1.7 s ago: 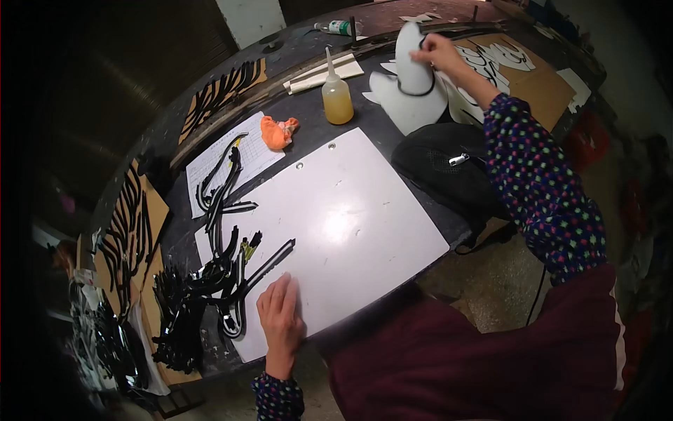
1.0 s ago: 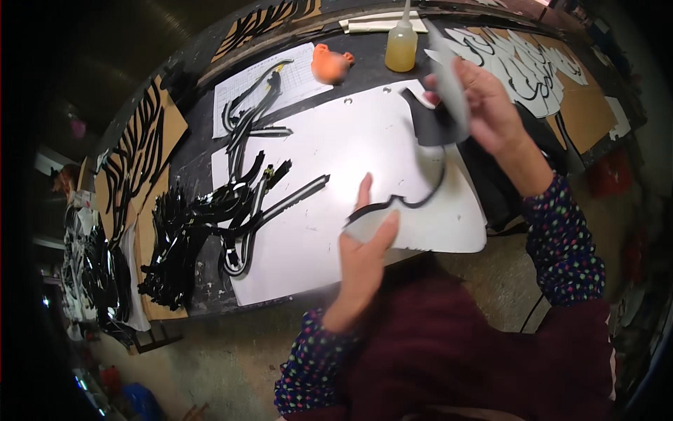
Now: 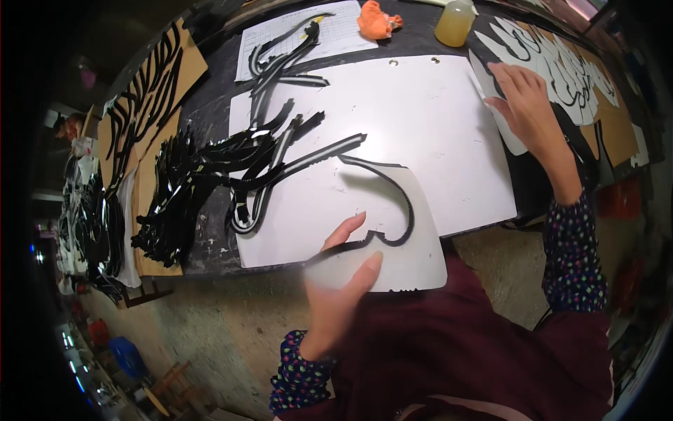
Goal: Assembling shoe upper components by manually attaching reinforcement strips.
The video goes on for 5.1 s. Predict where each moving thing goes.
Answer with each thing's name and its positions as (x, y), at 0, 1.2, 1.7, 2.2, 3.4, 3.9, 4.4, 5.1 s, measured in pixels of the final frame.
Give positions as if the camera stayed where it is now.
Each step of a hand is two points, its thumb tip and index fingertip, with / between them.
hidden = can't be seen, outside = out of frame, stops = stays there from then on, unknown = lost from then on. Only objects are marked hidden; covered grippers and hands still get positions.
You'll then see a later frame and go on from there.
black shoe upper with white backing: (417, 258) (453, 161) (448, 169) (425, 124) (432, 127) (441, 126) stops
black shoe upper with white backing: (501, 111) (482, 98) stops
curved black reinforcement strip: (289, 168) (271, 179) (294, 209) (303, 208) (306, 199) (306, 197) (312, 195) (297, 199)
left hand: (374, 261)/(358, 219) (318, 175)/(322, 157) (309, 213)/(323, 193) (325, 227)/(338, 201) (330, 221)/(345, 201) stops
right hand: (488, 98)/(489, 72) (411, 221)/(410, 176) (439, 180)/(429, 163) (402, 194)/(405, 180) (402, 191)/(404, 185) (400, 181)/(402, 178) (396, 184)/(397, 178) (402, 179)/(403, 176)

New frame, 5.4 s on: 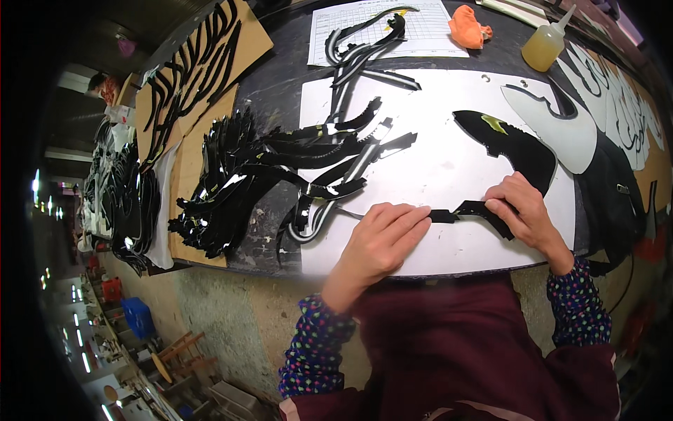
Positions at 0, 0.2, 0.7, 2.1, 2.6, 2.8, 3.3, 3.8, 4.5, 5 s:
black shoe upper with white backing: (533, 160) (534, 159) (536, 163) (498, 180) (523, 185) (536, 186) (536, 194) (536, 194) (536, 187) (538, 168)
curved black reinforcement strip: (389, 216) (389, 218) (387, 250) (166, 158) (183, 176) (183, 176) hidden hidden hidden hidden
curved black reinforcement strip: (294, 180) (294, 180) (294, 180) (294, 180) (288, 175) (286, 170) (279, 127) (188, 204) (361, 221) (365, 227)
left hand: (409, 235)/(426, 218) (408, 233)/(427, 214) (443, 261)/(466, 246) (181, 167)/(178, 158) (365, 187)/(356, 177) (345, 172)/(336, 169) (268, 120)/(271, 108) (92, 218)/(92, 201) (421, 235)/(431, 213) (413, 247)/(430, 224)
right hand: (487, 204)/(489, 200) (490, 202)/(491, 201) (492, 195)/(493, 191) (436, 201)/(431, 195) (459, 195)/(453, 183) (472, 203)/(468, 194) (367, 202)/(358, 144) (282, 185)/(277, 166) (480, 239)/(481, 210) (501, 210)/(494, 188)

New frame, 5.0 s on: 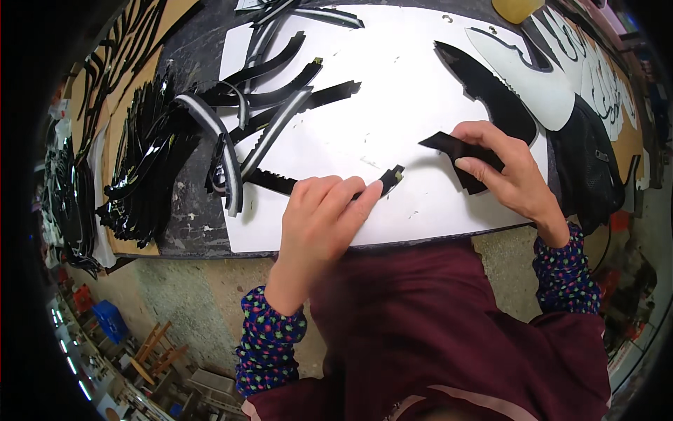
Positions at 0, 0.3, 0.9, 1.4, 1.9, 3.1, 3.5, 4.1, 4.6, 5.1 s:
black shoe upper with white backing: (511, 116) (492, 87) (529, 112) (527, 115) (504, 111) (496, 106) (502, 105) (505, 107) (511, 109) (513, 110)
curved black reinforcement strip: (300, 187) (327, 185) (360, 169) (354, 145) (314, 180) (318, 168) (314, 167) stops
left hand: (357, 208)/(376, 179) (396, 144)/(414, 103) (394, 130)/(420, 134) (335, 151)/(328, 145) (370, 183)/(387, 152) (377, 188)/(395, 166) (378, 187)/(394, 167) (379, 186)/(395, 166) stops
right hand: (463, 163)/(455, 137) (472, 135)/(471, 111) (470, 144)/(471, 119) (486, 148)/(485, 136) (456, 169)/(455, 159) (441, 164)/(451, 168) (441, 166)/(449, 172) (440, 162)/(450, 170) (444, 159)/(450, 166) (447, 157)/(453, 164)

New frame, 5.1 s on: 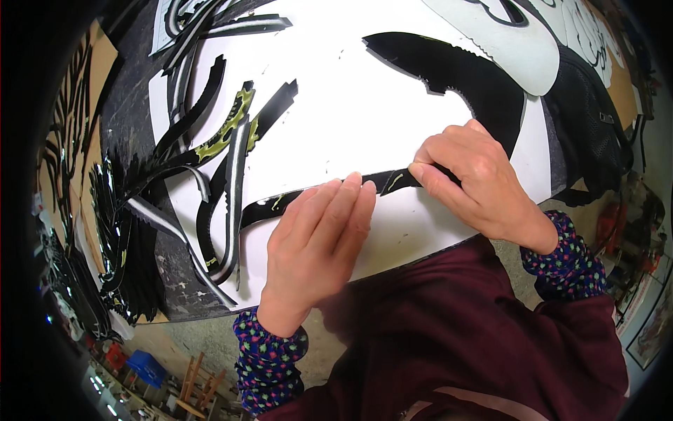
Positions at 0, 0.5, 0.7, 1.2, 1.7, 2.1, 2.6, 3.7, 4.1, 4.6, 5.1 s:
black shoe upper with white backing: (494, 98) (492, 96) (492, 94) (496, 95) (497, 96) (500, 97) (499, 98) (501, 103) (502, 102) stops
left hand: (353, 213)/(365, 184) (354, 213)/(366, 183) (355, 212)/(367, 182) (357, 211)/(368, 184) (357, 210)/(367, 184) (359, 210)/(368, 184) (353, 211)/(363, 187) (348, 226)/(376, 185) (354, 218)/(386, 175) (355, 219)/(381, 173) (295, 229)/(330, 192)
right hand: (421, 164)/(430, 169) (428, 174)/(435, 176) (425, 172)/(432, 173) (426, 170)/(435, 170) (422, 168)/(434, 170) (421, 169)/(433, 168) (421, 166)/(434, 168) (417, 166)/(429, 164) (415, 168)/(428, 166) (440, 146)/(435, 135) (393, 125)/(365, 86)

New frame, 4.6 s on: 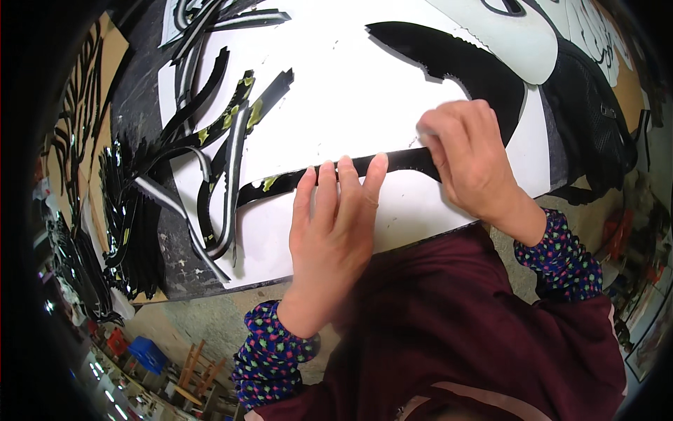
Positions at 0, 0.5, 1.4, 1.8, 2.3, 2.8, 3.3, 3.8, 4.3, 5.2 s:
black shoe upper with white backing: (496, 87) (498, 91) (581, 110) (593, 258) hidden hidden hidden hidden hidden hidden
black shoe upper with white backing: (522, 40) (522, 40) (522, 40) (522, 40) (522, 40) (522, 40) (522, 40) (522, 40) (513, 33) (523, 89)
curved black reinforcement strip: (282, 183) (278, 180) (370, 56) (333, 249) hidden hidden hidden hidden hidden hidden
curved black reinforcement strip: (262, 105) (262, 105) (262, 105) (262, 105) (262, 105) (262, 105) (262, 105) (262, 105) (262, 105) (243, 148)
left hand: (350, 201)/(375, 156) (293, 209)/(325, 173) (523, 219)/(490, 105) (595, 359)/(525, 128) unknown
right hand: (434, 132)/(428, 121) (386, 110)/(357, 72) (626, 107)/(630, 91) unknown

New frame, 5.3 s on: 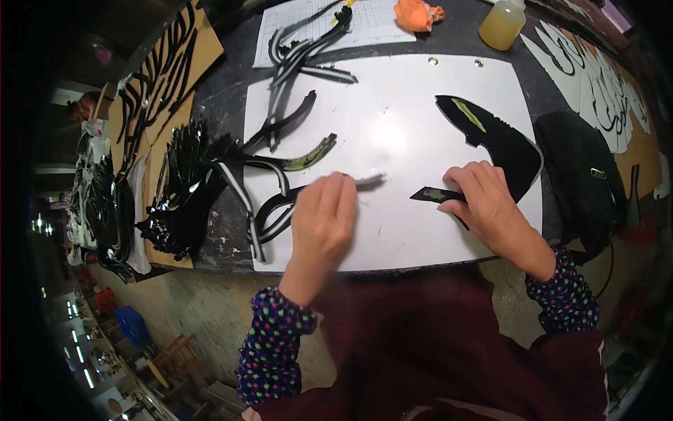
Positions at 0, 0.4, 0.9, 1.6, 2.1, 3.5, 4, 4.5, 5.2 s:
black shoe upper with white backing: (514, 152) (487, 139) (463, 129) (463, 128) (468, 130) (469, 134) stops
left hand: (339, 192)/(344, 172) (358, 216)/(367, 194) (362, 219)/(372, 199) (363, 218)/(373, 195) (361, 218)/(373, 196) (362, 217)/(372, 195) (364, 213)/(373, 194) (360, 211)/(368, 195) (359, 223)/(384, 201)
right hand: (452, 204)/(451, 183) (435, 192)/(434, 183) (415, 193)/(417, 188) (411, 187)/(416, 188) stops

